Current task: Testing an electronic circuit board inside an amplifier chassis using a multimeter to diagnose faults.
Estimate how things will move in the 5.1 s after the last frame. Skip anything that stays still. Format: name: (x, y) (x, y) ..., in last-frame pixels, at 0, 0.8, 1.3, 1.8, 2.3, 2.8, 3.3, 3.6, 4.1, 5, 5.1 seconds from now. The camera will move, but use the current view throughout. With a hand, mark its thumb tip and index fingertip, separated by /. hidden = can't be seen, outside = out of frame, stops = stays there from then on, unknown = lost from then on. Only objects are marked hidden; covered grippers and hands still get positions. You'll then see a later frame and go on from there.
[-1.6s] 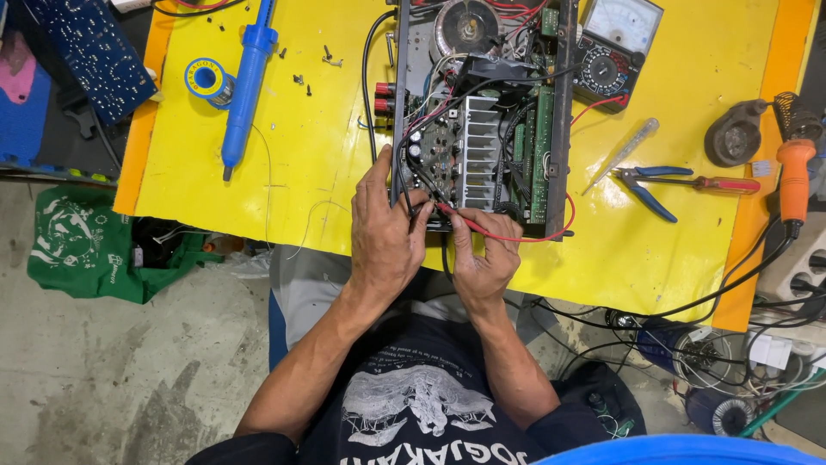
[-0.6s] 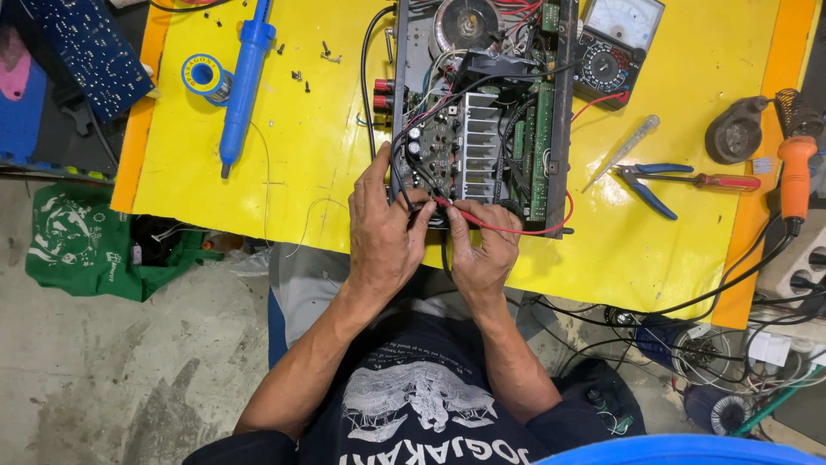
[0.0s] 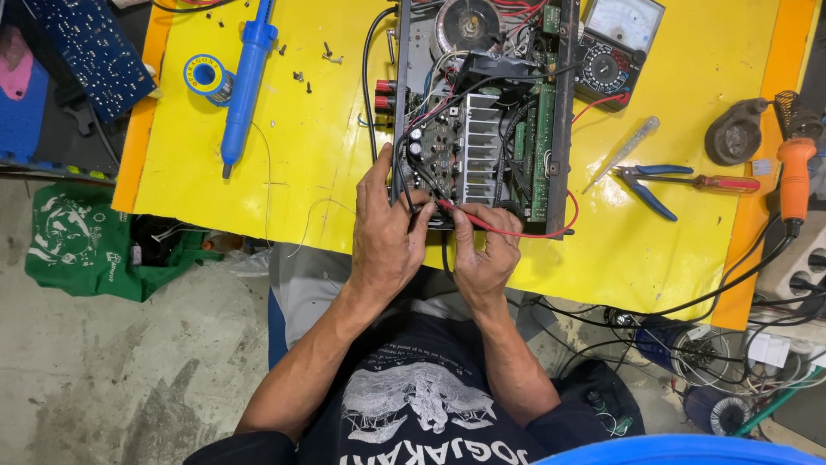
black multimeter probe: (412, 207) (410, 207) (409, 207) (410, 206) (412, 207) (413, 206) (412, 206) (404, 204) (419, 169) stops
left hand: (428, 202)/(425, 204) (431, 202)/(425, 201) (431, 202)/(425, 200) (429, 201)/(425, 200) (429, 200)/(425, 199) (430, 200)/(425, 197) (431, 200)/(425, 196) (435, 189)/(424, 185) (442, 176)/(432, 176) (434, 181)/(424, 178) (434, 181)/(425, 176)
right hand: (457, 212)/(463, 207) (451, 210)/(459, 205) (452, 210)/(457, 206) (454, 210)/(458, 205) (455, 212)/(460, 209) (452, 211)/(458, 210) (454, 211)/(458, 209) (454, 207)/(459, 203) (456, 199)/(458, 195) (448, 199)/(451, 194) (449, 199)/(450, 193)

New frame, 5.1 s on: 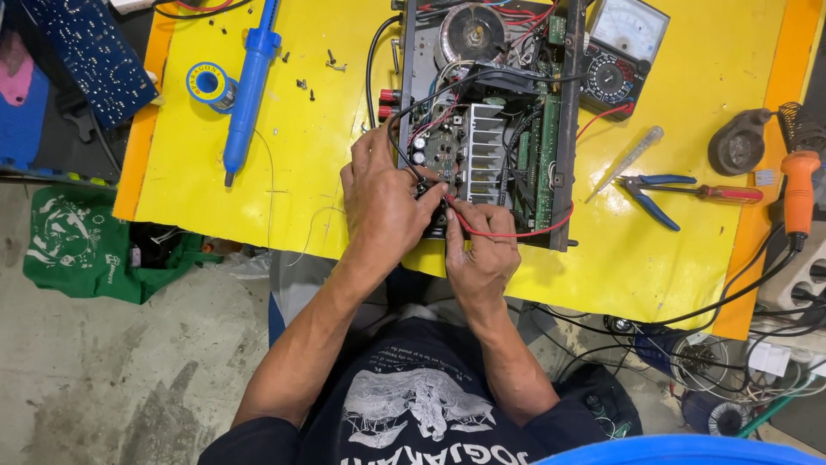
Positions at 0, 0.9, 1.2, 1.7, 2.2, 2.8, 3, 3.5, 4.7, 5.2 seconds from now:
red multimeter probe: (458, 213) (460, 212) (514, 237) (584, 168) (590, 162) (593, 165) (596, 167) (594, 171) (587, 170) (587, 167)
right hand: (453, 210)/(454, 204) (454, 205)/(455, 202) (503, 237)/(503, 225) (563, 151)/(573, 150) (572, 147)/(583, 134) (575, 149)/(584, 143) (577, 149)/(583, 146) (579, 153)/(583, 152) (571, 153)/(576, 150) (570, 148)/(575, 145)

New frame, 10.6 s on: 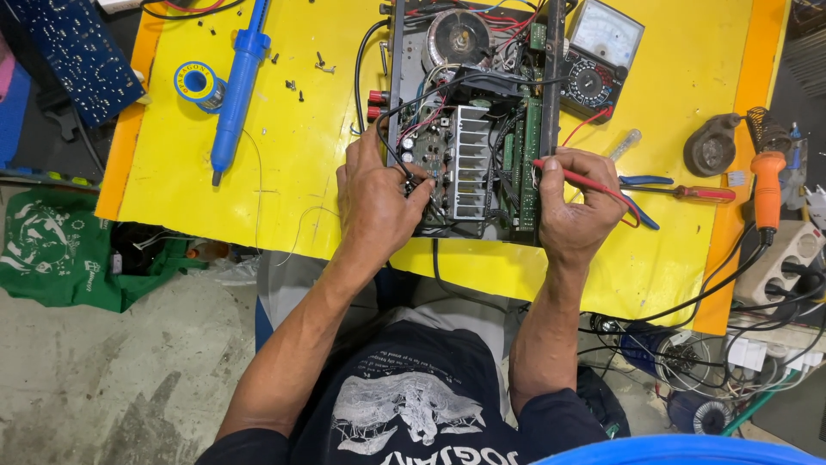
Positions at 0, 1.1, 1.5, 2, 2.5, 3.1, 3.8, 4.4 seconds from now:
red multimeter probe: (572, 177) (573, 187) (574, 193) (571, 199) (572, 206) stops
right hand: (552, 158)/(553, 162) (552, 169)/(553, 174) (553, 174)/(553, 180) (549, 179)/(548, 186) (549, 189)/(549, 193) stops

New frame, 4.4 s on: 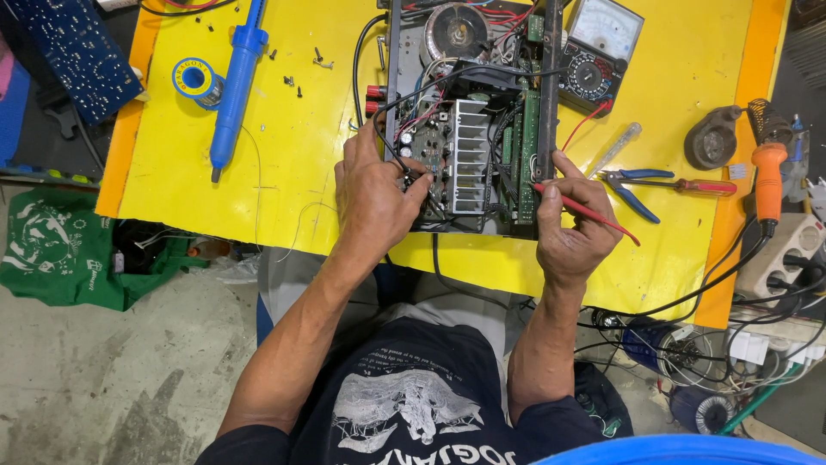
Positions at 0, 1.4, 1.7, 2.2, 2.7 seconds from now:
red multimeter probe: (570, 204) (557, 214) (561, 219) (558, 221) (567, 220)

